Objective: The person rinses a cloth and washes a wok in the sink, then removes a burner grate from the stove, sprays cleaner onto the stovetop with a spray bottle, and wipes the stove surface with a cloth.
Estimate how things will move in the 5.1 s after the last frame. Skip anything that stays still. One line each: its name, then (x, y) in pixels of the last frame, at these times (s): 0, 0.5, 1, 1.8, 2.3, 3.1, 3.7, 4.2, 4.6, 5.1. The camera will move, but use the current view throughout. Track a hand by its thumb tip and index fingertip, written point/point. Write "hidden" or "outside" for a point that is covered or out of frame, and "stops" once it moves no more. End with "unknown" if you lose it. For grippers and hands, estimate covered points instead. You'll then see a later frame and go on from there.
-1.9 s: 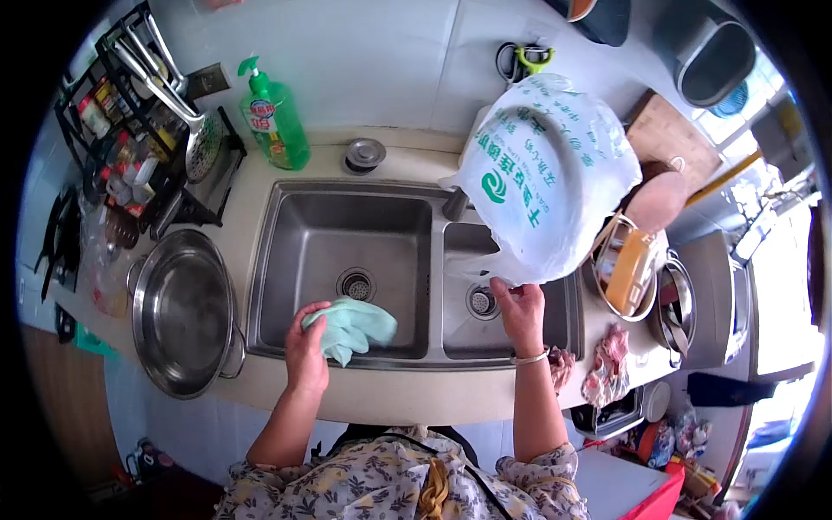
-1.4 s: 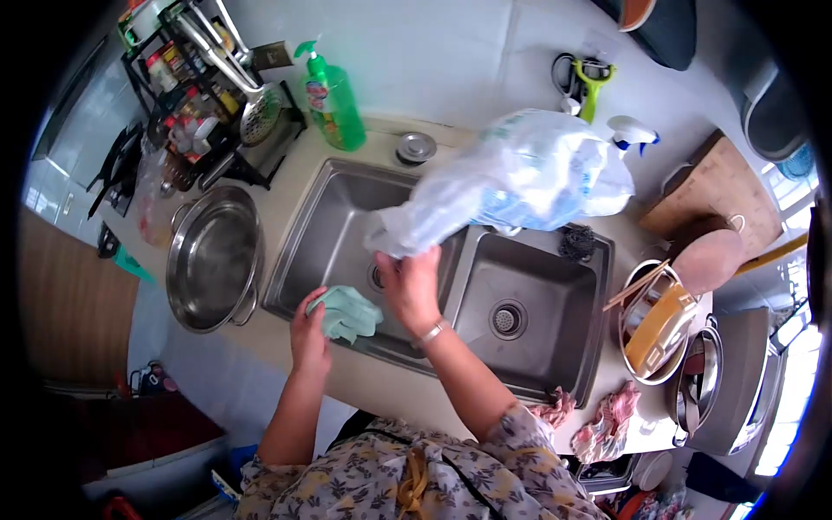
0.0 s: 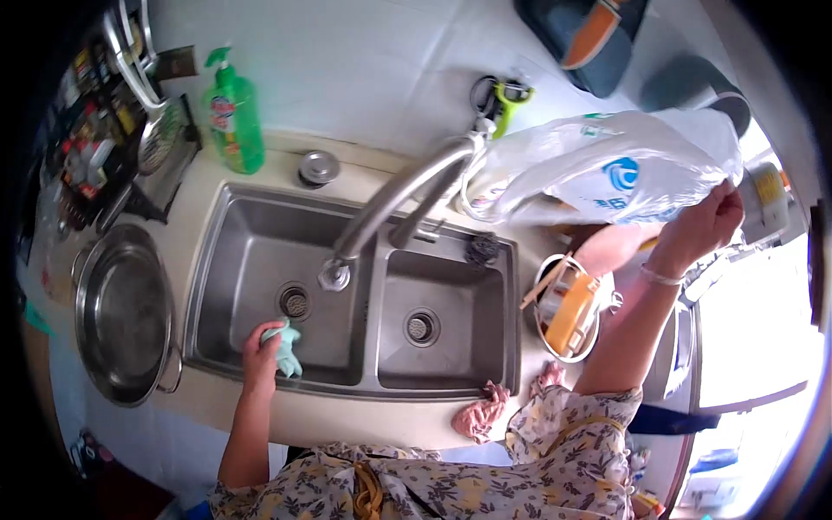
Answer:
white printed plastic bag: (624, 169) (583, 220) (554, 228) (507, 215) (507, 215) (507, 215) (499, 251) (608, 197) (522, 221) (526, 222)
mint green cloth: (283, 347) (294, 349) (287, 345) (256, 351) (253, 341) (257, 341) (268, 347) (273, 353) (269, 350) (267, 349)
metal sink strainer basket: (294, 302) (294, 302) (294, 302) (294, 302) (295, 303) (371, 172) stops
left hand: (280, 337)/(281, 325) (283, 343)/(284, 329) (278, 339)/(279, 324) (248, 360)/(243, 348) (251, 360)/(247, 348) stops
right hand: (727, 181)/(718, 182) (614, 231)/(629, 215) (580, 186)/(581, 190) (335, 201)/(338, 201) (300, 312)/(298, 306) (369, 186)/(382, 163) (552, 260)/(555, 228) (646, 230)/(647, 214) (539, 240)/(531, 230) (549, 216)/(555, 200)

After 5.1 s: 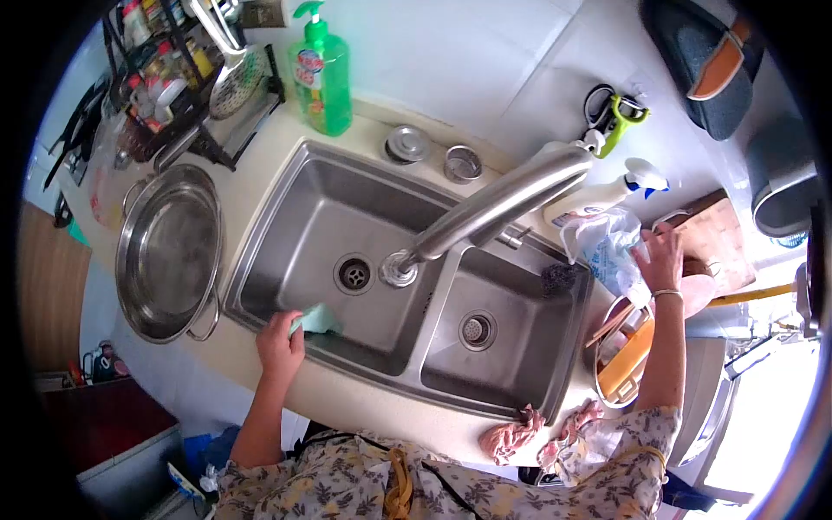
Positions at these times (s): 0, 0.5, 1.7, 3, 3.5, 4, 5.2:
mint green cloth: (313, 320) (310, 317) (321, 317) (296, 312) (294, 305) (346, 298) (383, 311)
round metal drain stopper: (408, 143) (408, 143) (479, 326) (347, 278) (350, 272) stops
left hand: (299, 327)/(298, 315) (300, 330)/(298, 317) (300, 326)/(301, 314) (297, 329)/(293, 318) (298, 331)/(296, 316) (341, 299)/(340, 270) (387, 283)/(389, 273)
right hand: (637, 250)/(647, 235) (404, 184)/(411, 154) (472, 341)/(475, 333) (350, 292)/(355, 279) (352, 282)/(356, 264) (518, 237)/(537, 233) (404, 273)/(391, 272)

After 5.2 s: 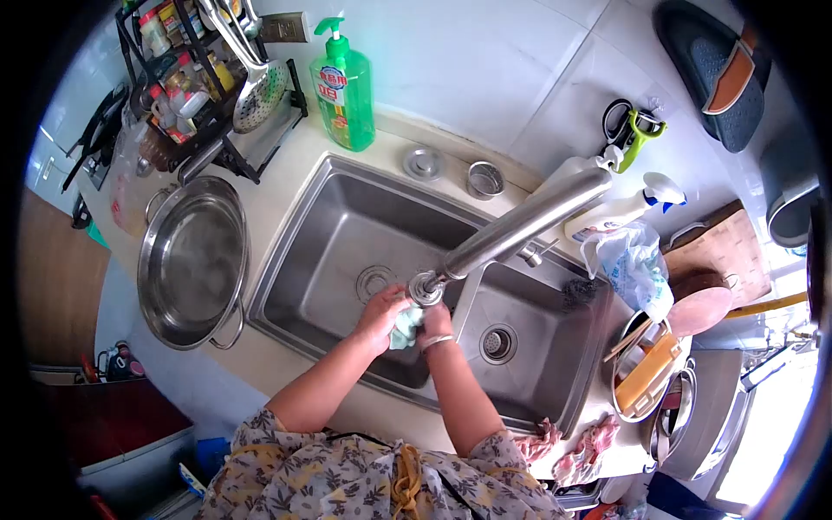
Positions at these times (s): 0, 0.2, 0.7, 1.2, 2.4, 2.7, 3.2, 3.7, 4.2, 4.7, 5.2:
mint green cloth: (406, 325) (403, 277) (413, 315) (424, 291) hidden hidden (400, 317) (408, 331) (474, 374) stops
pink cloth: (536, 443) (536, 443) (536, 443) (536, 443) (536, 443) (536, 443) (536, 443) (536, 443) (527, 440) (428, 301) (427, 278)
left hand: (411, 298)/(413, 288) (395, 299)/(384, 287) (420, 290)/(428, 289) (408, 271)/(432, 287) (400, 273)/(426, 280) (408, 278)/(424, 281) (417, 284)/(417, 281) (439, 319)/(428, 319) (461, 379)/(467, 365) (398, 296)/(413, 301) (414, 270)/(426, 269)
right hand: (427, 287)/(414, 286) (442, 273)/(433, 268) (400, 302)/(406, 294) (402, 297)/(401, 290) (403, 285)/(412, 263) (402, 293)/(412, 282) (450, 319)/(455, 291) (519, 410)/(523, 389) (535, 440)/(544, 429) (417, 298)/(430, 294) (418, 272)/(423, 263)

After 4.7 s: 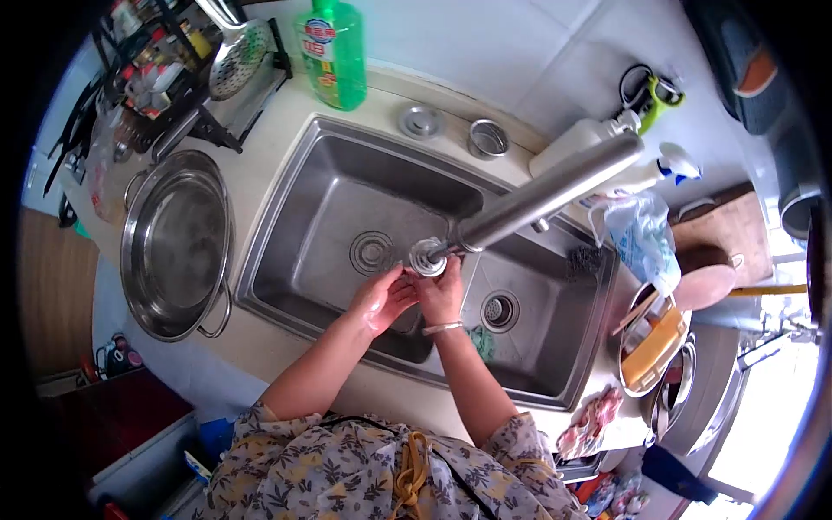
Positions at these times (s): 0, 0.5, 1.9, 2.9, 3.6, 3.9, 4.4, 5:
pink cloth: (429, 270) (427, 245) (407, 273) (414, 264) (412, 272) (410, 281) (413, 266) (374, 321)
left hand: (397, 266)/(412, 270) (413, 237)/(426, 236) (406, 239)/(419, 243) (384, 246)/(372, 246) (406, 240)/(419, 241) (415, 242)/(423, 255) (380, 235)/(377, 257) (375, 309)/(366, 283)
right hand: (417, 266)/(430, 262) (416, 239)/(422, 228) (564, 203)/(559, 198) (546, 195)/(547, 190) (546, 198)/(553, 206) (550, 198)/(553, 204) (557, 200)/(549, 195) (389, 304)/(386, 314)

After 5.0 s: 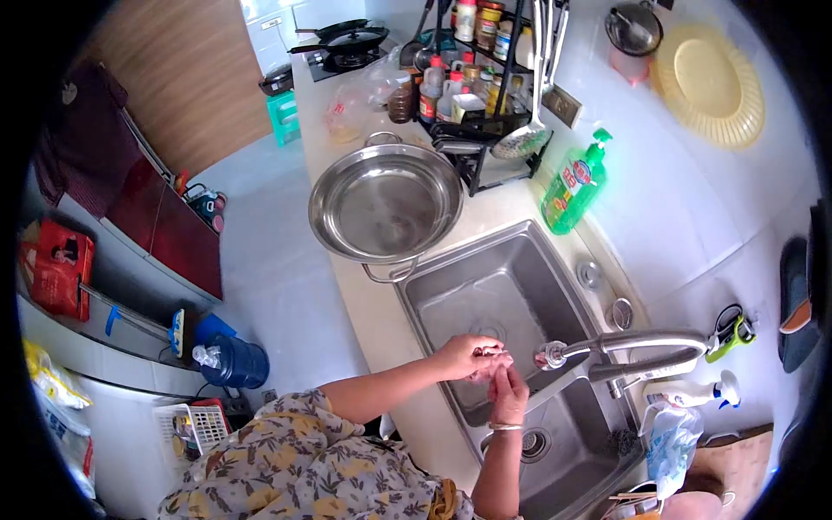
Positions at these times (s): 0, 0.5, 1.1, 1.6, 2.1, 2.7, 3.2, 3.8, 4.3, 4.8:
pink cloth: (493, 365) (424, 357) (223, 175) (227, 152) (269, 88) (309, 100) (305, 79) (302, 70) (297, 60) (300, 55)
left hand: (494, 361)/(498, 343) (415, 327)/(423, 318) (213, 170)/(220, 157) (217, 144)/(221, 138) (257, 92)/(263, 90) (259, 114)/(267, 104) (285, 90)/(293, 78) (292, 75)/(297, 68) (289, 65)/(294, 59) (291, 59)/(296, 54)
right hand: (502, 366)/(493, 372) (485, 369)/(470, 351) (236, 180)/(239, 178) (247, 133)/(250, 133) (281, 74)/(280, 68) (299, 103)/(313, 98) (293, 88)/(300, 79) (295, 82)/(300, 75) (292, 68)/(297, 62) (292, 62)/(298, 57)

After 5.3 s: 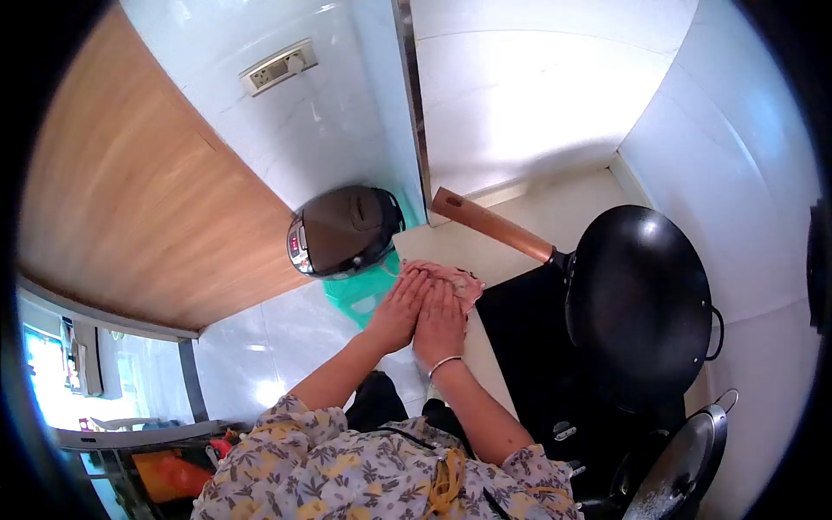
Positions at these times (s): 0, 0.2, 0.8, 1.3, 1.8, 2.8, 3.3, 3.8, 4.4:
pink cloth: (442, 283) (438, 267) (439, 249) (453, 248) (529, 231) (496, 260) (495, 309) (540, 353) (553, 373)
left hand: (420, 314)/(428, 280) (414, 296)/(423, 262) (411, 281)/(431, 248) (446, 272)/(464, 243) (515, 248)/(533, 226) (488, 279)/(507, 254) (475, 336)/(502, 315) (519, 376)/(551, 362) (534, 393)/(569, 373)
right hand: (424, 312)/(434, 284) (419, 293)/(429, 266) (412, 275)/(437, 253) (447, 272)/(470, 252) (519, 248)/(540, 231) (501, 277)/(519, 263) (484, 340)/(509, 323) (528, 385)/(554, 371) (548, 393)/(573, 384)

